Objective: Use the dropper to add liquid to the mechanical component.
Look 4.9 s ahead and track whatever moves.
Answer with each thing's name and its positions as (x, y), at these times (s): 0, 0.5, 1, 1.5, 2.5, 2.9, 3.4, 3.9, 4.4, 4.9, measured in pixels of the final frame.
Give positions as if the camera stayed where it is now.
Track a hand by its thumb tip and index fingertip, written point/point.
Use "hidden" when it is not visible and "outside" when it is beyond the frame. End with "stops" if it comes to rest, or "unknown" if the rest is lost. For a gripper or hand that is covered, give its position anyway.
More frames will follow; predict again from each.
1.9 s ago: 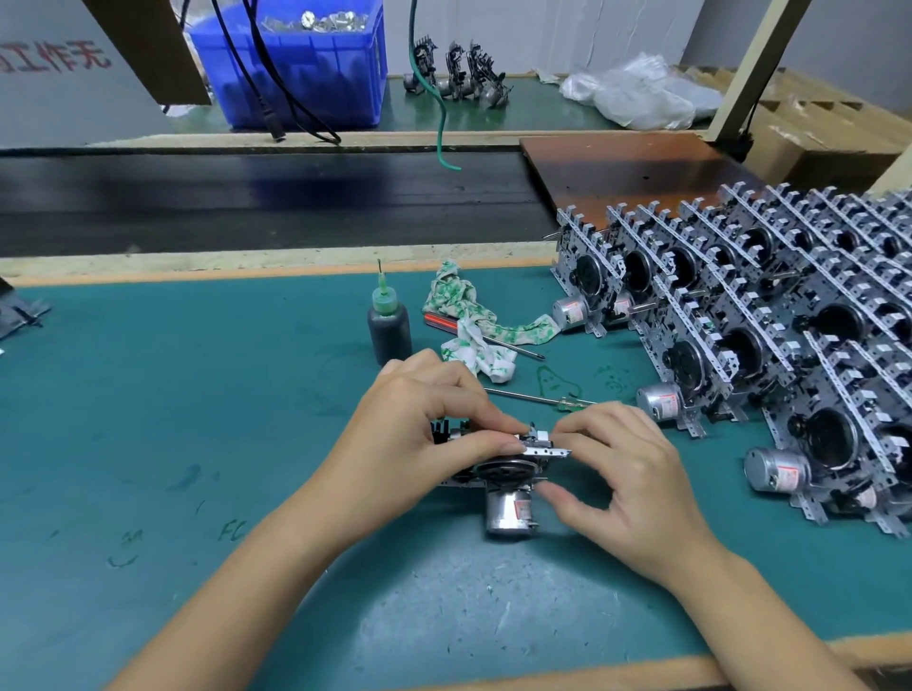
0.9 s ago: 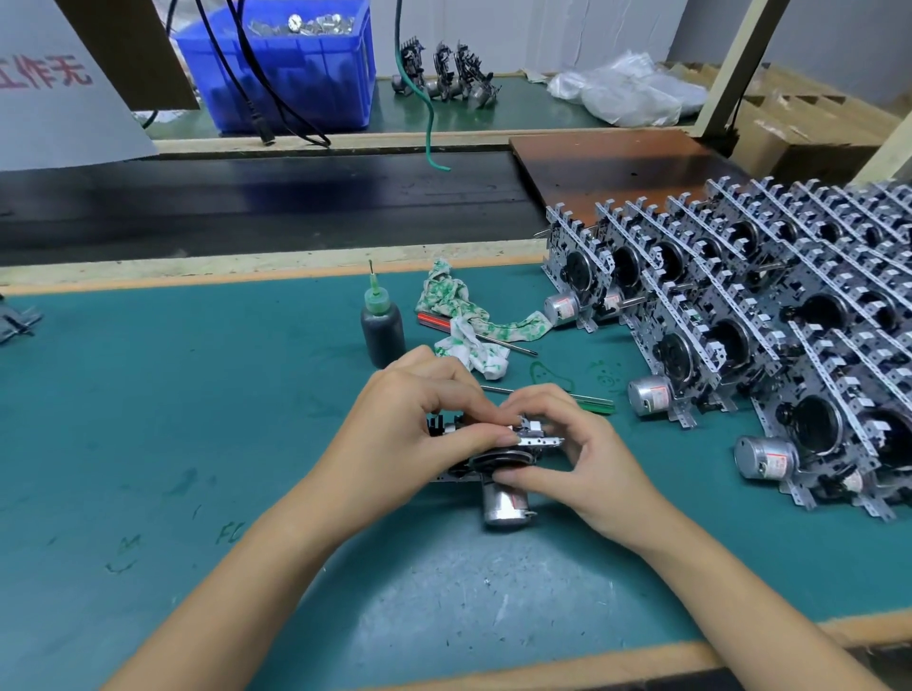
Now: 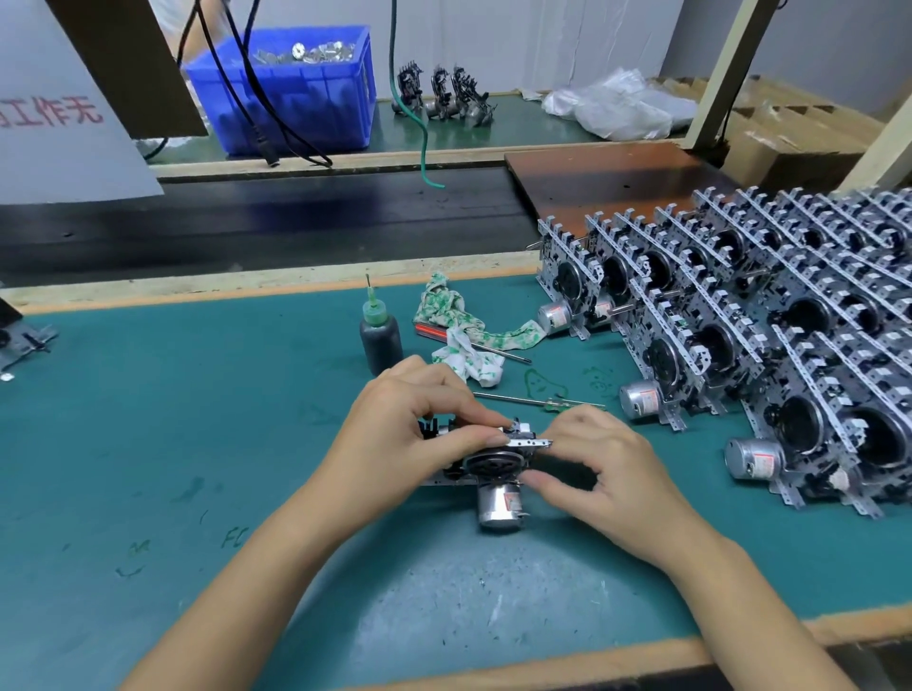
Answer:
metal cassette mechanism with motor: (482, 459) (481, 458) (533, 404) (530, 308) (526, 299) (526, 299) (504, 294) (523, 295) (535, 286) (535, 284)
left hand: (507, 432)/(513, 420) (479, 342)/(495, 393) (543, 319)/(526, 341) (512, 241)/(521, 248) (467, 353)/(467, 344) (460, 336)/(459, 314) (459, 350)/(453, 339) (532, 326)/(514, 320) (519, 318)/(515, 301) (274, 374)/(298, 350)
right hand: (520, 471)/(520, 464) (458, 430)/(514, 422) (525, 362)/(589, 384) (527, 250)/(542, 284) (450, 302)/(435, 297) (448, 300)/(458, 324) (480, 268)/(468, 251) (531, 252)/(554, 272) (534, 239)/(564, 236) (259, 368)/(276, 366)

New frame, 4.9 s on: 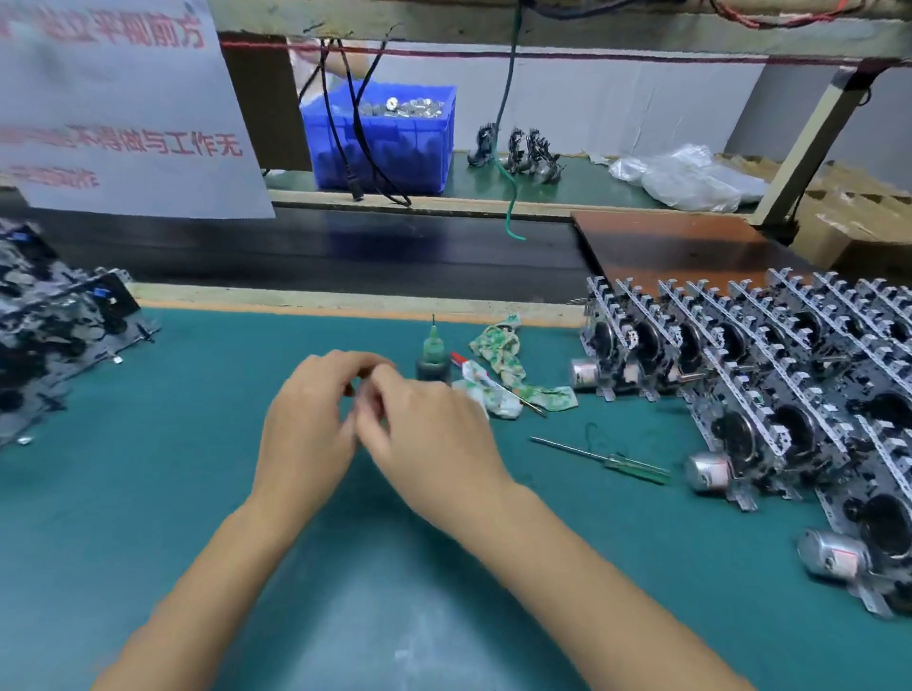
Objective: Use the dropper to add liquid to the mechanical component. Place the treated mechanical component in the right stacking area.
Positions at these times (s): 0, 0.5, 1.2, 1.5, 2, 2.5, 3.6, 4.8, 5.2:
metal cassette mechanism with motor: (105, 319) (83, 304) (84, 308) (139, 357) (468, 465) (524, 507) (539, 509) stops
left hand: (361, 393)/(385, 374) (87, 332)/(45, 291) (94, 324)/(79, 287) (171, 372)/(160, 334) (448, 492)/(446, 485) (504, 589)/(507, 423) (522, 595)/(513, 426) (432, 408)/(399, 372) (461, 390)/(464, 389)
right hand: (358, 387)/(368, 386) (128, 307)/(113, 285) (125, 276)/(89, 257) (195, 297)/(172, 307) (499, 473)/(501, 490) (529, 560)/(548, 554) (605, 480)/(588, 477) (607, 476)/(587, 477) (541, 603)/(548, 430)

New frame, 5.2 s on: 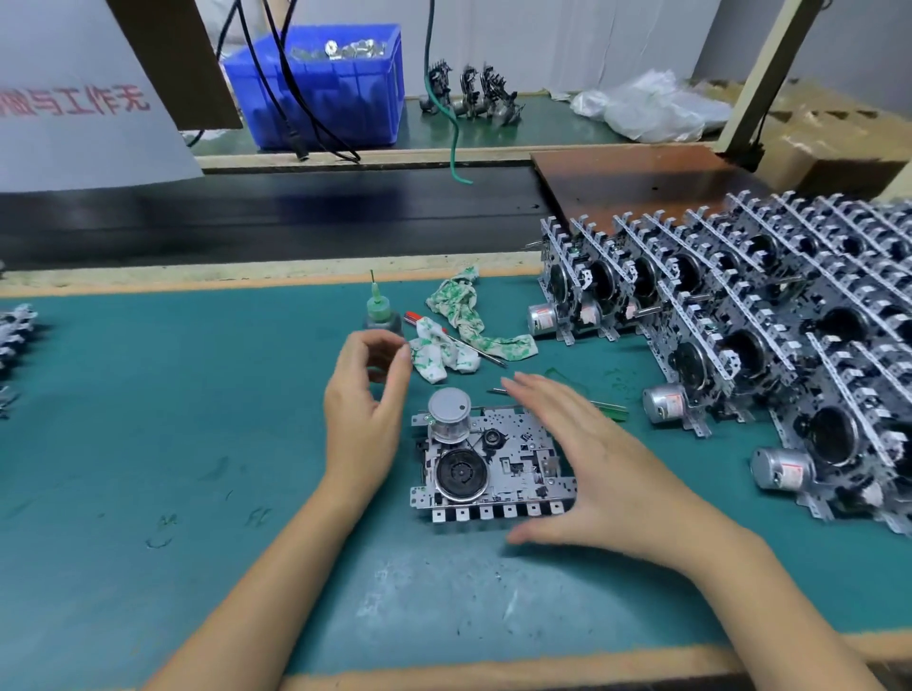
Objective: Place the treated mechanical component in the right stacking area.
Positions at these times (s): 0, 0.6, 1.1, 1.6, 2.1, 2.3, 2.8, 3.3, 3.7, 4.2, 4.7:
metal cassette mechanism with motor: (493, 462) (477, 445) (433, 406) (343, 376) (378, 397) (412, 410) (444, 425) (451, 429) stops
dark dropper bottle with green cap: (382, 325) (382, 325) (382, 325) (404, 304) (428, 281) (516, 305) (568, 354) (576, 363) (582, 367) (582, 365) (576, 362)
left hand: (407, 346)/(410, 346) (432, 363)/(449, 387) (390, 343)/(496, 360) (329, 321)/(431, 320) (370, 350)/(475, 353) (371, 339)/(489, 355) (405, 362)/(487, 387) stops
right hand: (499, 548)/(497, 378) (503, 499)/(472, 383) (482, 427)/(400, 441) (439, 307)/(438, 311) (417, 297)/(406, 307) (511, 285)/(505, 289) (569, 334)/(563, 343) (588, 326)/(558, 353) (582, 333)/(574, 365) (579, 331)/(573, 369) (574, 329)/(560, 362)

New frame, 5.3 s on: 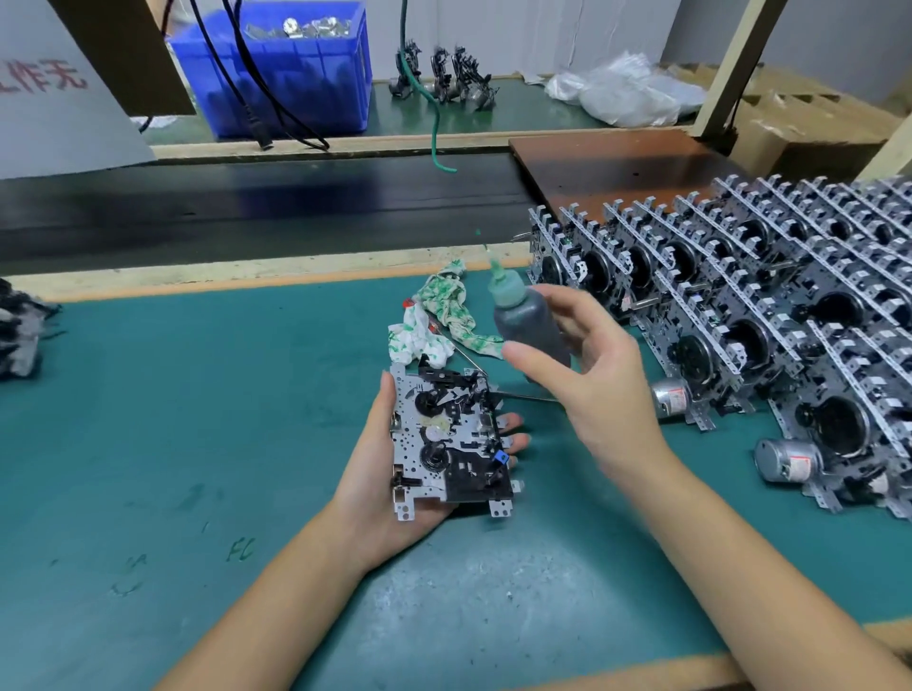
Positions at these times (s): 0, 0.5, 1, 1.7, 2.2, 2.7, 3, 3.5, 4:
metal cassette mechanism with motor: (452, 440) (438, 458) (458, 449) (480, 472) (480, 468) (483, 465) (481, 466) (487, 464) (488, 479)
dark dropper bottle with green cap: (529, 323) (309, 367) (307, 376) stops
left hand: (395, 371)/(490, 390) (422, 380)/(486, 389) (418, 374)/(508, 410) (408, 393)/(391, 469) (487, 554)/(393, 546) (461, 545)/(384, 539) (478, 556)/(385, 540) (491, 585)/(392, 528) (490, 564)/(388, 554)
right hand: (492, 350)/(523, 296) (290, 374)/(307, 320) (524, 363)/(455, 326) (536, 527)/(572, 493) (524, 517)/(580, 506) (518, 527)/(581, 513) (522, 524)/(581, 513) (522, 520)/(584, 517) (522, 533)/(589, 521)

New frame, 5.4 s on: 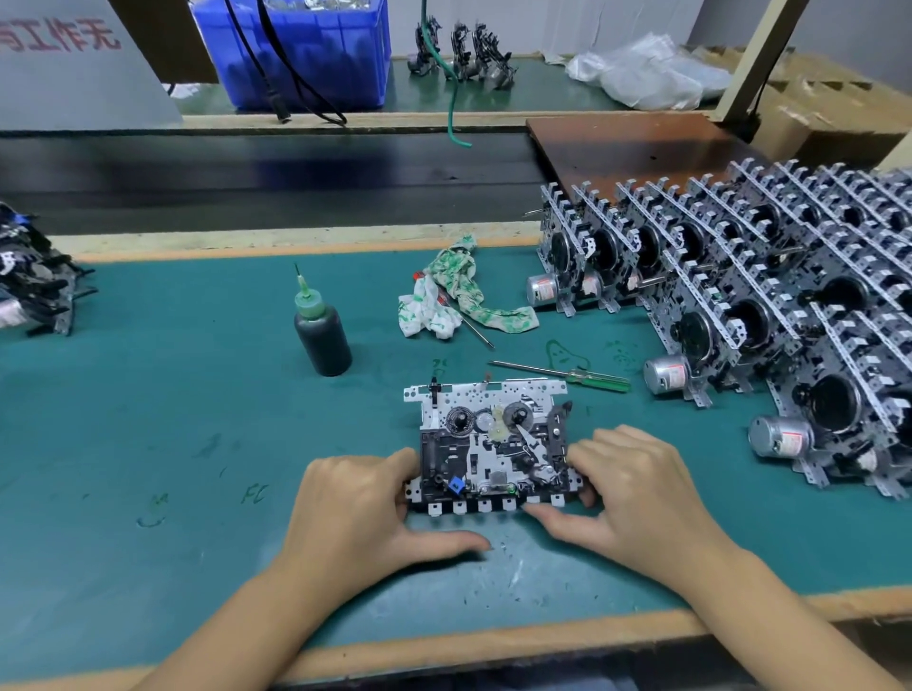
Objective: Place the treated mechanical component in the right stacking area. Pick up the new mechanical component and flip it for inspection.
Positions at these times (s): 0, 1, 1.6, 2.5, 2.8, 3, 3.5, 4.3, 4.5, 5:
left hand: (492, 543)/(392, 512) (475, 515)/(402, 513) (487, 548)/(410, 504) (420, 399)/(393, 434) (541, 442)/(546, 406) (524, 421)/(544, 406) (520, 430)/(540, 402) (522, 428)/(546, 403) (522, 429)/(545, 404) (527, 422)/(552, 392)
right hand: (521, 502)/(591, 495) (536, 494)/(596, 489) (534, 495)/(597, 493) (560, 416)/(572, 444) (512, 472)/(504, 411) (507, 474)/(511, 425) (505, 478)/(511, 423) (535, 472)/(545, 446) (508, 479)/(509, 404) (500, 472)/(503, 420)

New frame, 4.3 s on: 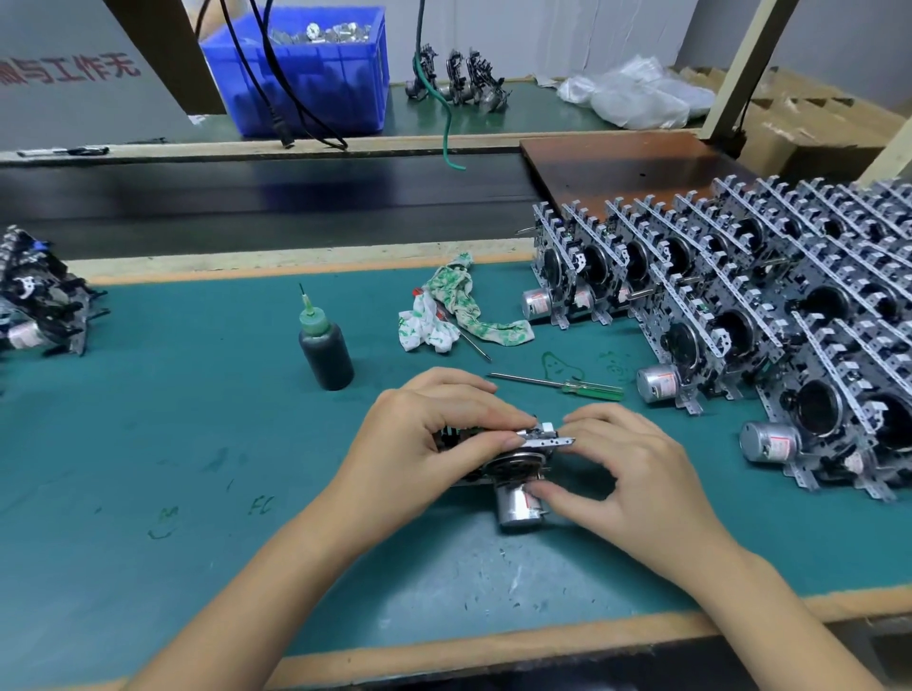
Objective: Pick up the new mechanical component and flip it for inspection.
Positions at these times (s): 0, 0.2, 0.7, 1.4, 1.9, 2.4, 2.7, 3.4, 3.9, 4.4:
metal cassette mechanism with motor: (494, 459) (497, 459) (497, 458) (495, 456) (493, 447) (520, 323) (514, 300) (512, 288) (517, 283) (514, 280)
left hand: (515, 435)/(537, 411) (515, 436)/(537, 411) (519, 429)/(542, 400) (523, 426)/(540, 403) (467, 379)/(475, 387) (500, 265)/(517, 251) (496, 245)/(512, 227) (492, 285)/(488, 238) (511, 295)/(527, 246) (513, 310)/(505, 265)
right hand: (530, 479)/(540, 454) (504, 485)/(504, 413) (496, 480)/(498, 429) (530, 486)/(535, 457) (448, 424)/(495, 411) (512, 261)/(549, 277) (510, 233)/(526, 251) (520, 224)/(529, 238) (522, 219)/(536, 232) (520, 246)/(536, 250)

